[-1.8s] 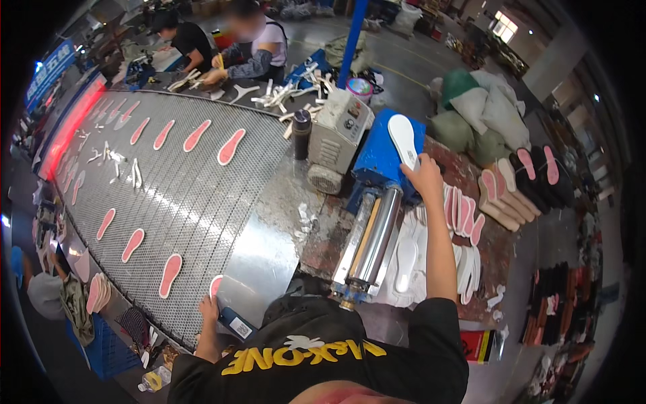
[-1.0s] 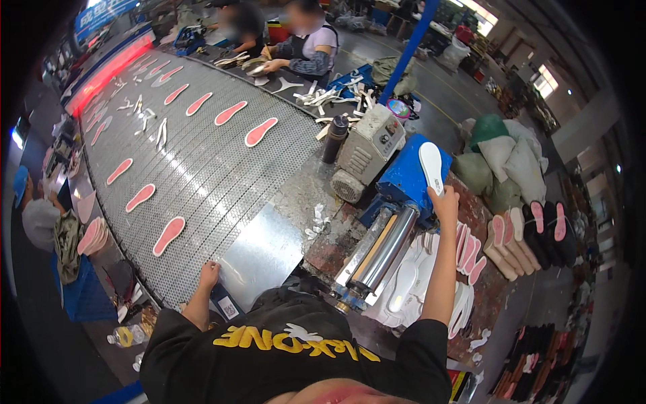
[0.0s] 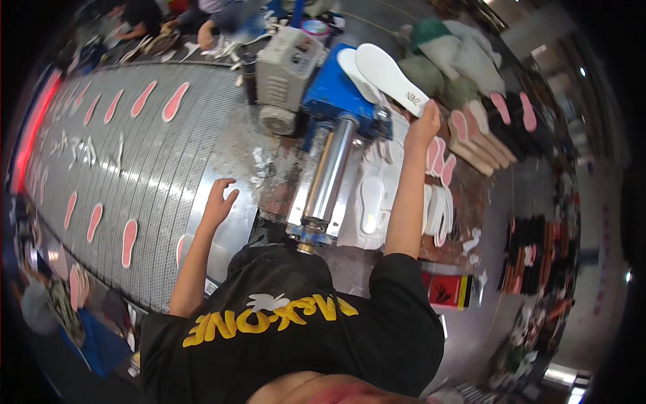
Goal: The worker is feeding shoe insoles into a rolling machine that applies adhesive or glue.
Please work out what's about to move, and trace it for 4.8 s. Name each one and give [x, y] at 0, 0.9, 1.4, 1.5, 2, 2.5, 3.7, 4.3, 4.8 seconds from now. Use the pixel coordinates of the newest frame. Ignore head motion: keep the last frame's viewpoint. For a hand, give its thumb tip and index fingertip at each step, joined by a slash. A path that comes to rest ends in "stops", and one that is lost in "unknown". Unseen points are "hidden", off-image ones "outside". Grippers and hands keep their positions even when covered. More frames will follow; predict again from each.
pink and white insole: [391, 79] [288, 172] [223, 173] [215, 183] [211, 183] [210, 133] [197, 102] stops
pink and white insole: hidden hidden hidden hidden hidden hidden [376, 200] [350, 195] [279, 175]
left hand: [236, 192]/[233, 182] [270, 179]/[287, 154] [213, 187]/[224, 182] [203, 191]/[220, 190] [183, 192]/[197, 185] [183, 133]/[193, 134] [231, 247]/[224, 248] [288, 189]/[299, 165] [252, 182]/[268, 152]
right hand: [429, 105]/[420, 104] [364, 196]/[358, 192] [364, 232]/[360, 234] [361, 232]/[357, 235] [362, 240]/[358, 245] [365, 270]/[361, 276] [366, 220]/[383, 223] [367, 219]/[376, 196] [337, 252]/[339, 253]

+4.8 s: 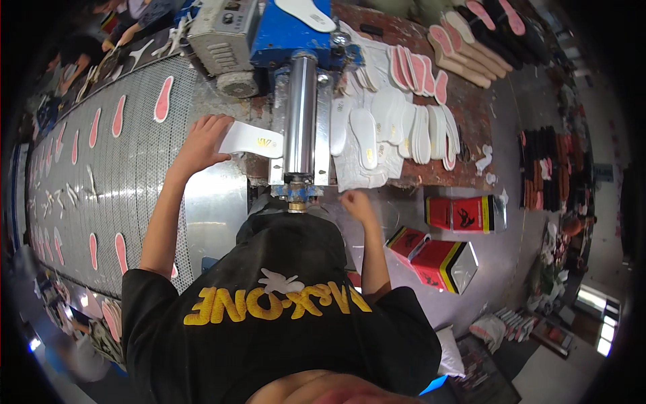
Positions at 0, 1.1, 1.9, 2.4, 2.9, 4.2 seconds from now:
pink and white insole: [250, 139] [216, 180] [222, 178] stops
left hand: [226, 156]/[231, 121] [222, 183]/[224, 173] [226, 182]/[230, 173] [225, 181]/[229, 173] [224, 182]/[229, 176] [220, 184]/[226, 179]
right hand: [341, 199]/[345, 199] [337, 200]/[334, 202] [327, 204]/[326, 206] stops

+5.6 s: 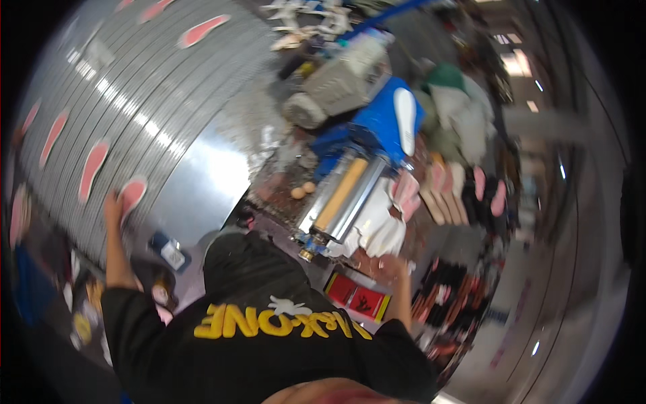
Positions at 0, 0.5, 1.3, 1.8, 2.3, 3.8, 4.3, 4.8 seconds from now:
pink and white insole: [406, 120] [405, 117] [409, 203] [365, 220] [344, 204] [203, 159] [195, 125] [223, 49]
left hand: [121, 194]/[115, 189] [129, 197]/[125, 192] [199, 171]/[197, 163] [319, 193]/[336, 171] [306, 201]/[337, 176] [168, 166]/[186, 160] [163, 131]/[180, 127] [170, 89]/[180, 93]
right hand: [380, 257]/[379, 252] [406, 142]/[421, 143] [401, 223]/[400, 221] [391, 236]/[386, 233] [368, 216]/[361, 212] [300, 260]/[296, 263] [299, 272]/[294, 272] [295, 279]/[291, 280]

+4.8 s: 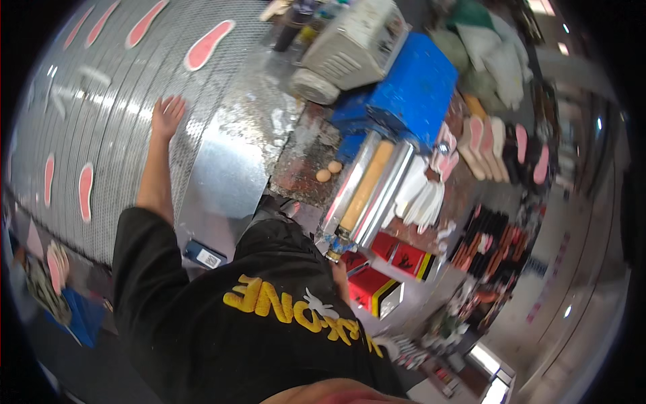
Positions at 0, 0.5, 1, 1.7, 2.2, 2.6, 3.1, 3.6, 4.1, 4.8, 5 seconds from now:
pink and white insole: hidden [378, 186] [379, 183] [385, 199] [328, 167] [269, 187] [267, 200] [259, 207] [255, 199] stops
left hand: [159, 100]/[173, 98] [237, 180]/[237, 185] [254, 216]/[257, 211] [324, 189]/[333, 166] [299, 174]/[324, 148] [271, 213]/[274, 174] [267, 218]/[266, 189] [258, 215]/[258, 196] [249, 206]/[253, 187] stops
right hand: [332, 256]/[329, 256] [375, 216]/[382, 214] [366, 200]/[381, 199] [392, 218]/[403, 200] [371, 221]/[373, 216] [332, 238]/[329, 240] [342, 226]/[339, 226] [338, 222]/[337, 223] [337, 219]/[334, 219] stops

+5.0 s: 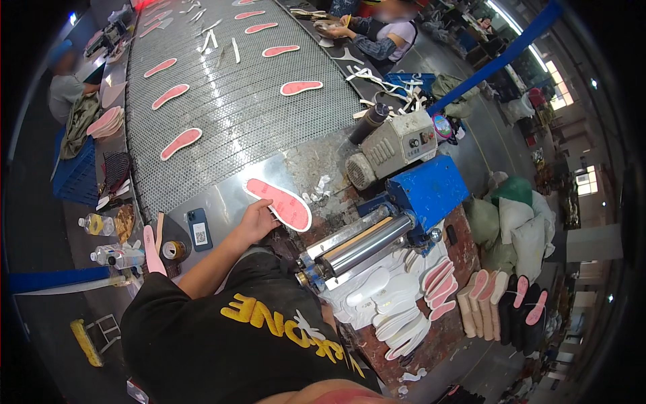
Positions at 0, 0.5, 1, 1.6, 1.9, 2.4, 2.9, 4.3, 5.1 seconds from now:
pink and white insole: [279, 204] [277, 203] [267, 203] [270, 204] [273, 205] [272, 197] [222, 186] [184, 162] [184, 162]
left hand: [270, 199]/[282, 196] [267, 199]/[277, 196] [260, 201]/[270, 196] [265, 203]/[274, 198] [267, 202]/[276, 198] [265, 196]/[273, 194] [215, 184]/[222, 182] [234, 250]/[237, 252] [235, 261]/[234, 265]
right hand: [320, 300]/[317, 301] [325, 300]/[321, 301] [329, 301]/[325, 303] [328, 300]/[324, 302] [328, 298]/[323, 301] [328, 298]/[324, 301] [328, 303]/[324, 306] [401, 266]/[417, 262] [432, 274]/[437, 270]

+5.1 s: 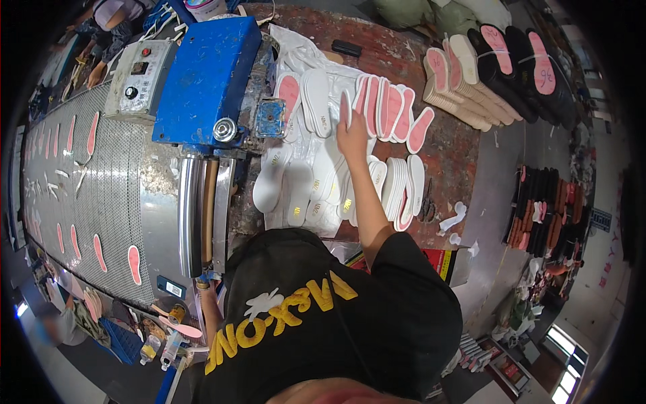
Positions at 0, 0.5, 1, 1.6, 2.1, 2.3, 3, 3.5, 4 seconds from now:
stack of white insoles: [316, 102] [315, 90] [315, 89] [319, 106] [179, 61] [185, 52] [198, 72] stops
pink and white insole: hidden hidden hidden hidden hidden hidden [264, 212] [189, 217] [149, 224]
left hand: [210, 275]/[214, 276] [212, 284]/[214, 283] [213, 284]/[215, 286] [190, 262]/[192, 264] [190, 247]/[191, 248] [194, 246]/[194, 245] [172, 230]/[171, 215] [171, 228]/[170, 199] [141, 239]/[154, 229]
right hand: [346, 119]/[350, 108] [304, 112]/[332, 91] [310, 113]/[332, 99] [297, 148]/[328, 88] [177, 86]/[215, 52] [180, 79]/[227, 53] [278, 231]/[293, 208] [272, 235]/[281, 213] [300, 256]/[297, 251]

